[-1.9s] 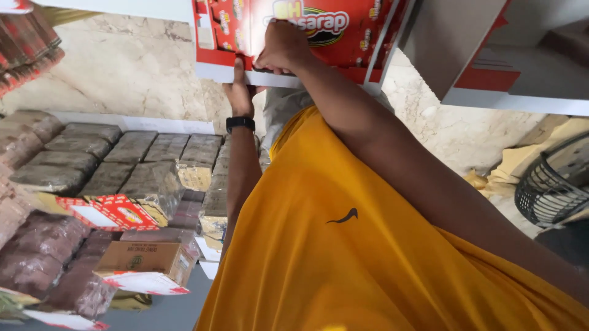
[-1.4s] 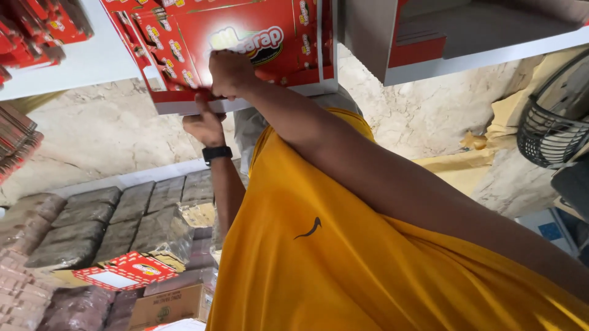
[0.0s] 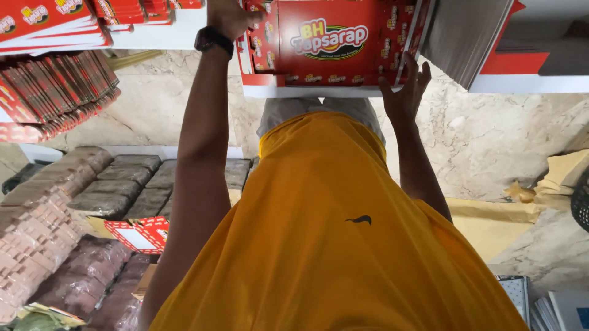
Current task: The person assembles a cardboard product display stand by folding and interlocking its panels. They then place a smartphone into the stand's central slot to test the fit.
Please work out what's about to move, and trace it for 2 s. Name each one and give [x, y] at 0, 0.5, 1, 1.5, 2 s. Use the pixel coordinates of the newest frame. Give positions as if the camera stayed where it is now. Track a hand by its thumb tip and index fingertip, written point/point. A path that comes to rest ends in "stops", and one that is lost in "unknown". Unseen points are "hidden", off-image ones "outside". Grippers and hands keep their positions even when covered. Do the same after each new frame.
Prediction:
left hand: [264, 19]/[244, 7] [255, 5]/[255, 1] [262, 7]/outside [257, 11]/outside [255, 8]/outside
right hand: [382, 81]/[407, 55] [362, 107]/[398, 64] [384, 99]/[394, 72] [373, 110]/[394, 71] [379, 95]/[393, 74]

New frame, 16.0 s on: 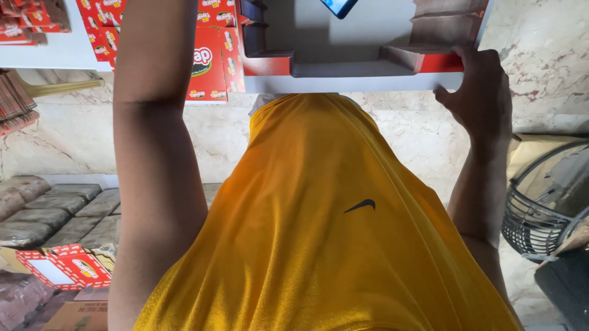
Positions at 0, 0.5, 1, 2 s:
right hand: [438, 91]/[453, 53] [438, 95]/[456, 57] [437, 98]/[455, 60] [441, 79]/[497, 29]

